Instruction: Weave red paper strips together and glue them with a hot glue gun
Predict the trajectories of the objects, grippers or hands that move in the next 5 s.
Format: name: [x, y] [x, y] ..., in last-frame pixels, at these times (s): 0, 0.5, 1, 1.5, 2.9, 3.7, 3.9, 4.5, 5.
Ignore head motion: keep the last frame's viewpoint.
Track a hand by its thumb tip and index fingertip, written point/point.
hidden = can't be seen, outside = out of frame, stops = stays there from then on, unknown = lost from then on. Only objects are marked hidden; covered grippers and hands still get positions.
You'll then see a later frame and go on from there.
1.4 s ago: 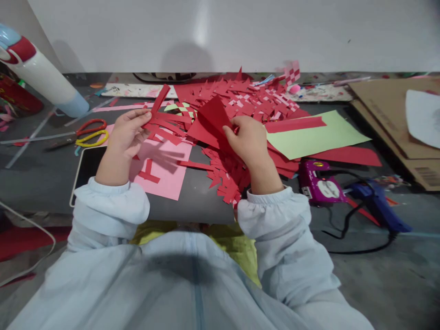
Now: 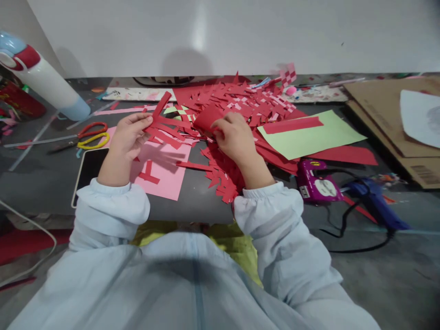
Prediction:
woven red paper strip piece: [162, 126] [165, 128] [165, 127] [164, 126] [189, 166] [187, 171] stops
large red paper sheet: [216, 122] [244, 139] [244, 140] [219, 130] [246, 150] stops
folded red paper strip: hidden hidden hidden [210, 112] [214, 132] [194, 144] [192, 144] [190, 142] [193, 144]
left hand: [153, 119]/[150, 117] [156, 123]/[153, 119] [158, 119]/[153, 118] [154, 118]/[150, 117] [188, 152]/[184, 151] [194, 147]/[195, 146] [191, 143]/[192, 146] [188, 135]/[185, 144] [181, 159]/[180, 158]
right hand: [219, 129]/[211, 128] [205, 139]/[202, 139] [204, 138]/[203, 139] [219, 124]/[218, 125] [222, 130]/[223, 129] [194, 150]/[198, 138] [192, 152]/[196, 138] [195, 145]/[197, 148] [199, 141]/[207, 148]

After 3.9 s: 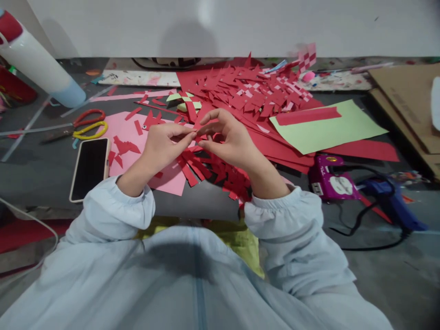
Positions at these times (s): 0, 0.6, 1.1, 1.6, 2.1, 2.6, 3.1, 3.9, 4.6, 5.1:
woven red paper strip piece: [192, 165] [192, 165] [191, 163] [191, 163] [191, 155] [191, 145] [188, 144] [190, 138] [191, 142] [191, 145]
folded red paper strip: [198, 135] [196, 132] [198, 135] [198, 139] [204, 136] [206, 137] [203, 136] [211, 132] [207, 136] [206, 136]
left hand: [197, 134]/[198, 137] [195, 125]/[190, 134] [185, 151]/[183, 151] [184, 149]/[184, 151] [191, 151]/[188, 142] [197, 150]/[192, 144] [201, 142]/[195, 137] [194, 121]/[182, 142] [199, 137]/[194, 138] [201, 141]/[195, 140]
right hand: [198, 144]/[203, 128] [201, 136]/[202, 140] [205, 132]/[213, 139] [197, 151]/[208, 146] [201, 141]/[219, 136] [207, 130]/[225, 128] [203, 128]/[224, 127] [210, 117]/[234, 121] [206, 126]/[230, 124] [205, 129]/[227, 126]

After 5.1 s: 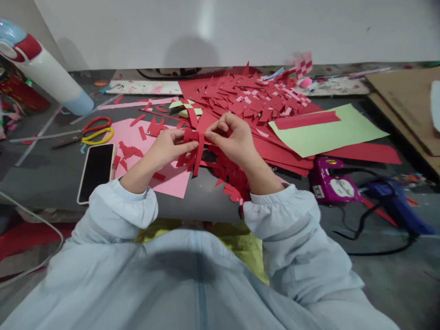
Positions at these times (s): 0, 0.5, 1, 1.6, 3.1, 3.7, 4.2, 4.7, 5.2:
woven red paper strip piece: [192, 149] [192, 150] [192, 153] [193, 151] [192, 147] [193, 145] [184, 136] [176, 167] [191, 193]
folded red paper strip: [207, 140] [204, 140] [204, 141] [205, 140] [205, 140] [208, 140] [224, 122] [231, 121] [224, 129]
left hand: [202, 145]/[196, 145] [200, 146]/[195, 150] [203, 141]/[194, 152] [202, 139]/[198, 147] [202, 148]/[197, 148] [205, 150]/[199, 150] [196, 143]/[185, 145] [185, 169]/[184, 176] [186, 212]/[195, 214]
right hand: [206, 133]/[226, 131] [204, 135]/[223, 135] [203, 136]/[223, 136] [203, 134]/[224, 133] [203, 134]/[223, 132] [206, 131]/[226, 130] [233, 102]/[239, 116] [237, 104]/[227, 110] [220, 113]/[233, 123]

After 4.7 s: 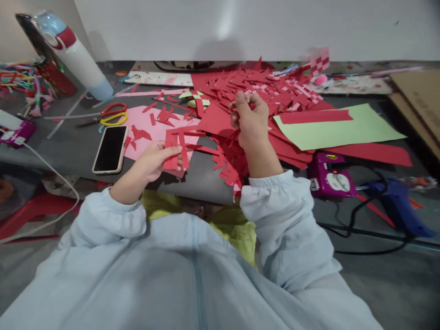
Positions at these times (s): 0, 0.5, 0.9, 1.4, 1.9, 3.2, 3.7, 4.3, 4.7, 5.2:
woven red paper strip piece: [177, 148] [189, 174] stops
folded red paper strip: [233, 110] [225, 117] [209, 134] [192, 187] [193, 214] [204, 196] [201, 193] [201, 193] [204, 202] [209, 201]
left hand: [184, 148]/[183, 155] [182, 187]/[190, 190] [180, 211]/[179, 215] [186, 201]/[185, 199] [185, 217]/[179, 216] [183, 192]/[178, 197] [184, 191]/[180, 194] [183, 191]/[180, 195] [188, 196]/[183, 200] [178, 198]/[179, 198]
right hand: [238, 92]/[231, 99] [222, 100]/[234, 111] [199, 131]/[216, 127] [188, 195]/[189, 190] [189, 224]/[186, 203] [220, 200]/[225, 187] [216, 200]/[220, 185] [216, 197]/[212, 199] [223, 208]/[206, 207] [210, 199]/[214, 208]

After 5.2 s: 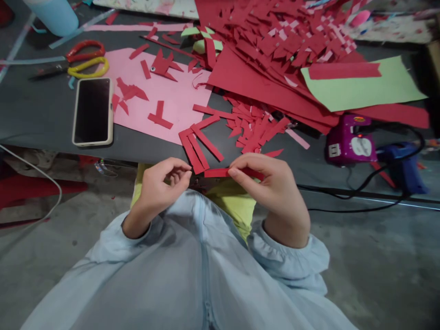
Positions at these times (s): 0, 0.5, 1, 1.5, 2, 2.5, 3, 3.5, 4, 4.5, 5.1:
woven red paper strip piece: [198, 144] [198, 144] [197, 143] [197, 143] [195, 142] [193, 141] stops
folded red paper strip: [228, 172] [219, 177] [215, 175] [214, 170] [208, 164] [206, 158] [206, 158] [201, 147] [201, 146] [197, 138] [199, 138]
left hand: [188, 172]/[189, 171] [189, 168]/[195, 159] [190, 168]/[194, 157] [191, 165]/[194, 157] [189, 166]/[194, 157] [174, 166]/[187, 158] [194, 181]/[201, 177] [193, 179]/[201, 175] [191, 177]/[201, 173] [190, 176]/[200, 170] [190, 172]/[198, 161]
right hand: [230, 170]/[234, 180] [220, 174]/[226, 183] [214, 171]/[221, 181] [213, 166]/[220, 177] [206, 158]/[216, 169] [205, 154]/[214, 163] [205, 154]/[213, 162] [202, 143]/[205, 151] [200, 142]/[204, 151] [197, 134]/[202, 143] [199, 134]/[203, 141]

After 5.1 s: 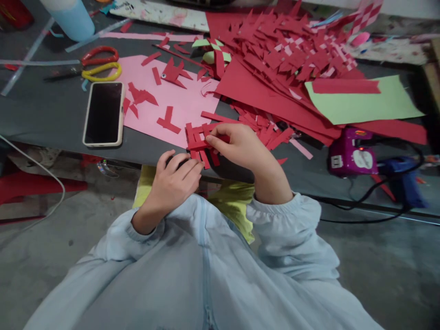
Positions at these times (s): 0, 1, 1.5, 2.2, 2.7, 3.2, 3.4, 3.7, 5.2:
folded red paper strip: [206, 143] [212, 141] [211, 141] [212, 159] [209, 154] [208, 137] [209, 137] [207, 136] [217, 148]
left hand: [197, 176]/[205, 166] [196, 168]/[200, 153] [198, 164]/[199, 150] [193, 164]/[198, 147] [192, 164]/[198, 147] [194, 166]/[200, 151] [196, 166]/[200, 153] [198, 165]/[203, 155] [199, 160]/[198, 157]
right hand: [207, 139]/[210, 146] [223, 106]/[201, 141] [221, 114]/[199, 139] [208, 168]/[206, 157] [208, 156]/[206, 159] [216, 136]/[212, 136] [216, 135]/[212, 135] [213, 137]/[209, 136] [218, 163]/[219, 163]

